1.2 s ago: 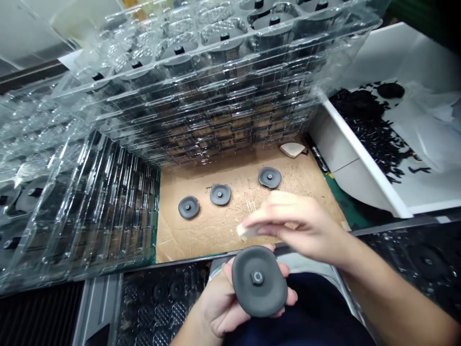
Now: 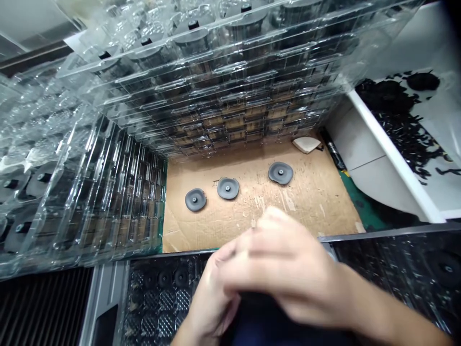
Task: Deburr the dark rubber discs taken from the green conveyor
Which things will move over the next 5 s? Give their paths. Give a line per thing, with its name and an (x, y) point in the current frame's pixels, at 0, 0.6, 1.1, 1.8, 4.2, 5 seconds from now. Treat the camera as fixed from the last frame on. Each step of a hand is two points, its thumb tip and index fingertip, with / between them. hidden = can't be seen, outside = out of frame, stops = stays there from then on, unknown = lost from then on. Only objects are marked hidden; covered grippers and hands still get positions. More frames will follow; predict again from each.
dark rubber disc: hidden (239, 241) (235, 249) (242, 258) hidden (236, 247)
white triangular pad: hidden (267, 220) (234, 273) (226, 230) (248, 236) (264, 251)
right hand: (251, 260)/(224, 272) (265, 222)/(252, 212) (242, 268)/(220, 267) (253, 228)/(227, 235) (275, 252)/(249, 258) (266, 253)/(246, 246)

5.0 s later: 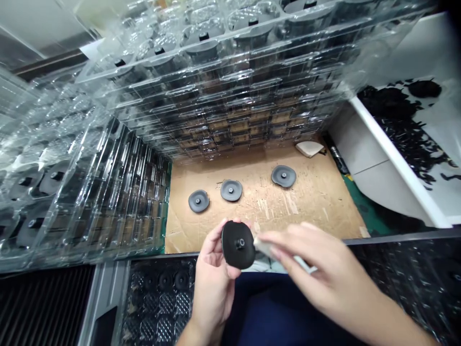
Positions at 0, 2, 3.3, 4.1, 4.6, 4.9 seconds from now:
dark rubber disc: (238, 245) (255, 270) (250, 276) (236, 239) (235, 250) (234, 257)
white triangular pad: (267, 249) hidden (223, 248) (243, 261) (245, 239) (270, 221)
left hand: (252, 258)/(226, 221) (242, 264)/(258, 235) (249, 253)/(254, 222) (238, 248)/(234, 218) unknown
right hand: (268, 250)/(249, 243) (264, 244)/(236, 251) (255, 251)/(225, 258) (241, 259)/(220, 256) (267, 248)/(241, 255) (275, 221)/(261, 214)

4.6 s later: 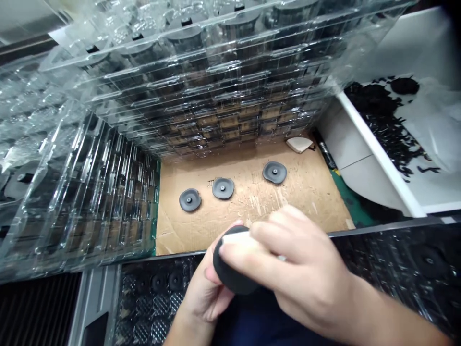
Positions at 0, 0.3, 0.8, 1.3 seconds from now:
dark rubber disc: (228, 250) (227, 258) (240, 276) (230, 256)
white triangular pad: (237, 240) (264, 219) (217, 254) (251, 283)
right hand: (259, 248)/(234, 256) (268, 219)/(255, 212) (258, 264)/(231, 258) (267, 282)/(244, 266)

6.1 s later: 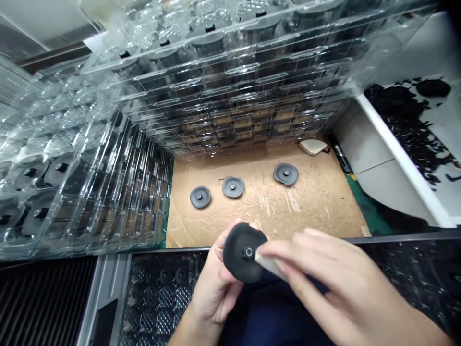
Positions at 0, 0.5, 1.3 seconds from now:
dark rubber disc: (246, 253) (255, 280) (240, 257)
white triangular pad: (270, 263) (247, 247) (269, 207)
left hand: (249, 272)/(241, 224) (257, 262)/(261, 249) (211, 245)/(247, 230)
right hand: (280, 263)/(254, 258) (260, 247)/(231, 260) (280, 230)/(268, 230)

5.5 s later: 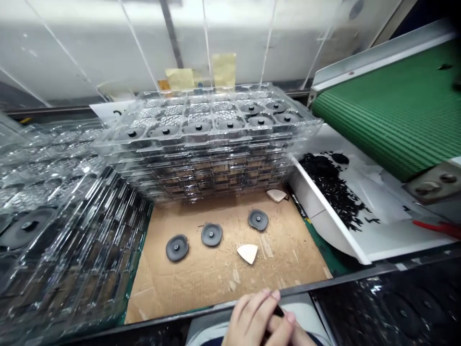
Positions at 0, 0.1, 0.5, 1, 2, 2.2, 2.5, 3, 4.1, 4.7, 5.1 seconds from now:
dark rubber disc: (278, 312) (265, 298) (211, 280) (213, 277) (227, 311) (232, 321) (223, 306) (214, 290) (219, 300) (224, 332) (232, 329)
white triangular pad: (248, 253) (248, 253) (247, 252) (221, 258) (223, 274) (223, 278) (245, 264) (245, 254) (218, 311) (216, 313) (233, 268)
left hand: (273, 324)/(285, 308) (264, 322)/(275, 303) (203, 286)/(207, 263) (205, 286)/(210, 259) unknown
right hand: (258, 296)/(249, 284) (252, 294)/(243, 284) (249, 261)/(247, 245) (227, 264)/(216, 253) (220, 312)/(201, 320) (233, 278)/(217, 279) (252, 265)/(244, 255) (247, 258)/(242, 247) (220, 311)/(201, 317) (236, 322)/(214, 333) (245, 271)/(227, 273)

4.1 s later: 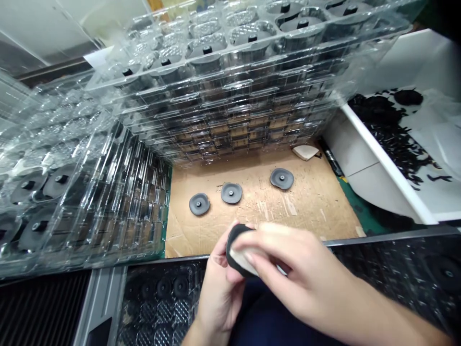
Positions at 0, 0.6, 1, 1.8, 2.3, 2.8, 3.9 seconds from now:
dark rubber disc: (242, 249) (249, 276) (258, 274) hidden hidden (238, 252) (243, 266)
white triangular pad: (243, 259) (242, 261) (258, 220) (256, 245) (220, 267) (262, 226) (256, 248)
left hand: (241, 274)/(239, 231) (242, 275)/(253, 233) (237, 274)/(264, 248) unknown
right hand: (244, 258)/(225, 262) (267, 272)/(240, 277) (272, 224)/(250, 225) (263, 255)/(240, 254) (257, 266)/(229, 266) (267, 222)/(257, 219) (279, 255)/(250, 259)

